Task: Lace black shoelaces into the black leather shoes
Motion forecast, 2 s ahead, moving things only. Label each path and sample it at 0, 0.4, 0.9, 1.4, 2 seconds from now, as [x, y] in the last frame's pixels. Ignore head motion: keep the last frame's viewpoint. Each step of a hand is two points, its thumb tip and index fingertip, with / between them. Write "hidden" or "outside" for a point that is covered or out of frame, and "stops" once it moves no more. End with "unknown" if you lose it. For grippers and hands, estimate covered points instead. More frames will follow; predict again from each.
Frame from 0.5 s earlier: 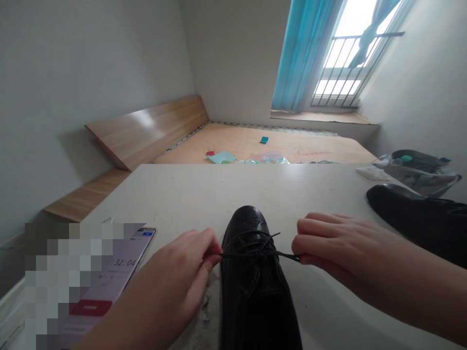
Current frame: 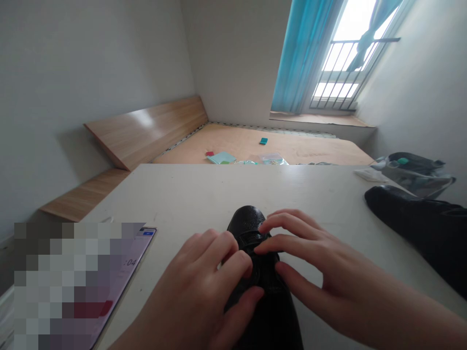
black shoelace: [255, 248] [257, 254] [257, 263] [257, 257] [253, 257]
left hand: [246, 279]/[247, 280] [249, 270]/[253, 284] [236, 279]/[220, 277] [239, 270]/[231, 295] [232, 280]/[221, 309]
right hand: [279, 263]/[260, 256] [276, 268]/[265, 269] [273, 241]/[264, 239] [272, 243]/[278, 256] [270, 246]/[292, 259]

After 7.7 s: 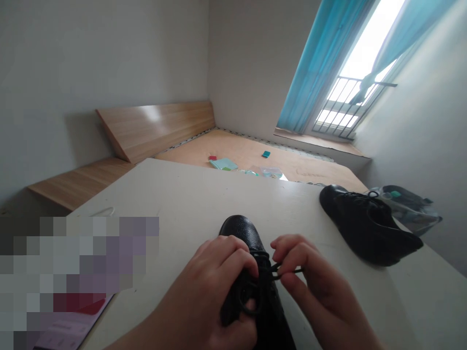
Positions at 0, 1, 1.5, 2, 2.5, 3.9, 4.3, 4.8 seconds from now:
black leather shoe: [261, 297] [293, 315] [323, 306] [323, 306] [305, 298] [293, 292] stops
black shoelace: [267, 274] [299, 271] [316, 250] [306, 256] [297, 265] [292, 254] [287, 251] [293, 243]
left hand: [236, 304]/[256, 285] [287, 286]/[288, 289] [298, 242]/[305, 261] [289, 256]/[280, 244] [291, 279]/[285, 270] [280, 232]/[259, 256] [283, 254]/[273, 265] [287, 209]/[273, 242]
right hand: [283, 266]/[287, 281] [303, 297]/[301, 290] [336, 264]/[341, 269] [317, 239]/[318, 249] [296, 263]/[301, 274] [310, 232]/[306, 261] [290, 251]/[287, 257] [335, 214]/[346, 241]

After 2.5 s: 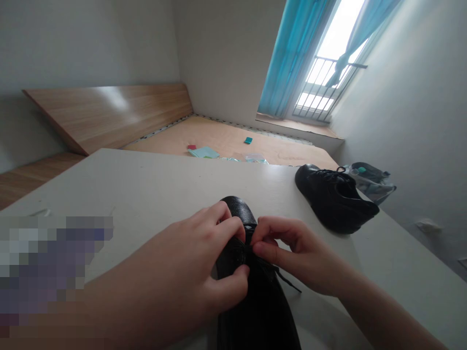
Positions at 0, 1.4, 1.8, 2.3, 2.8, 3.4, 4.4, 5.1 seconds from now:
black leather shoe: [255, 284] [239, 282] [239, 282] [239, 282] [239, 282] [237, 279] [243, 282] [243, 282]
black shoelace: [252, 248] [238, 239] [243, 235] [244, 225] [287, 212] [249, 257] [240, 229] [255, 213]
left hand: [243, 265]/[239, 255] [223, 214]/[200, 245] [236, 238]/[228, 252] [229, 185]/[212, 227] unknown
right hand: [248, 247]/[256, 258] [264, 210]/[262, 242] [246, 234]/[245, 241] [293, 188]/[303, 215] [315, 179]/[309, 179] [265, 308]/[275, 340] [265, 229]/[274, 235] [293, 188]/[297, 212]

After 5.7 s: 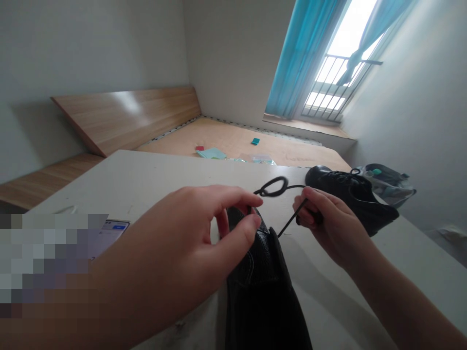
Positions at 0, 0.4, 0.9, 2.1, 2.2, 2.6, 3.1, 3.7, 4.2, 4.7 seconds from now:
black leather shoe: [263, 286] [263, 286] [284, 309] [272, 291] [268, 289] [254, 282] [252, 294] [238, 298] [250, 284] [260, 281]
black shoelace: [276, 199] [273, 210] [292, 214] [286, 248] [287, 248] [283, 235] stops
black insole: hidden hidden hidden hidden hidden hidden hidden hidden [300, 319] [334, 241]
left hand: [258, 215]/[260, 215] [249, 219]/[277, 216] [269, 275]/[333, 253] [247, 281]/[271, 278] unknown
right hand: [301, 187]/[315, 214] [291, 191]/[307, 209] [291, 261]/[265, 244] [281, 231]/[305, 248] [284, 233]/[311, 255] [267, 294]/[260, 309] [241, 319]/[244, 279] [240, 276]/[234, 265] [278, 283]/[283, 294] [327, 180]/[298, 185]

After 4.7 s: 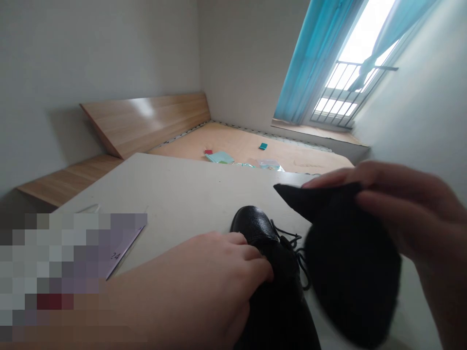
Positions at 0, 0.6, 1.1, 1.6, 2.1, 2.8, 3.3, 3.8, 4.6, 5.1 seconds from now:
black leather shoe: [276, 287] [256, 315] [238, 226] [238, 226] [237, 229] [236, 229] [236, 227] [237, 227] [235, 229] [260, 333]
black shoelace: [293, 248] [293, 248] [293, 248] [304, 265] [300, 256] [334, 202] [300, 250] [308, 233] [325, 199] [346, 270]
black insole: [349, 253] [277, 280] [294, 282] [281, 277] [282, 280] [282, 280] [283, 283] [283, 284] [283, 282] [293, 293]
left hand: [259, 290]/[281, 306] [250, 282]/[258, 299] [260, 308]/[280, 290] [257, 302]/[266, 310] [247, 319]/[247, 333] [264, 319]/[254, 327] [263, 316]/[256, 324] [264, 317]/[257, 323] [261, 315]/[255, 316] [285, 340]/[286, 253]
right hand: [342, 195]/[313, 197] [280, 322]/[248, 290] [293, 201]/[273, 202] [308, 283]/[269, 235] [290, 258]/[276, 257] [327, 180]/[332, 194] [307, 253]/[310, 254] unknown

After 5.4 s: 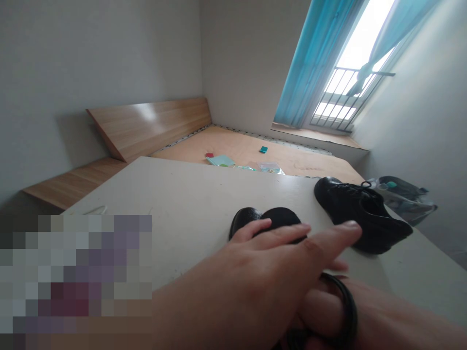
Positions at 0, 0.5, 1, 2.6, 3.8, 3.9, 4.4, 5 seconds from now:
black leather shoe: [244, 221] [253, 233] [249, 228] [258, 319] [250, 259] [235, 231] [181, 189] [135, 175]
black shoelace: [343, 297] hidden [333, 244] [307, 244] [253, 228] [239, 207] [177, 155] [130, 148]
black insole: [281, 222] [289, 272] [296, 234] [284, 292] [281, 258] [261, 226] [187, 165] [137, 156]
left hand: [317, 341]/[349, 232] outside/[351, 311] [330, 264]/[325, 303] [281, 261]/[264, 287] [260, 327]/[269, 332] [253, 296]/[261, 295] [224, 197]/[210, 207] [185, 176]/[179, 170]

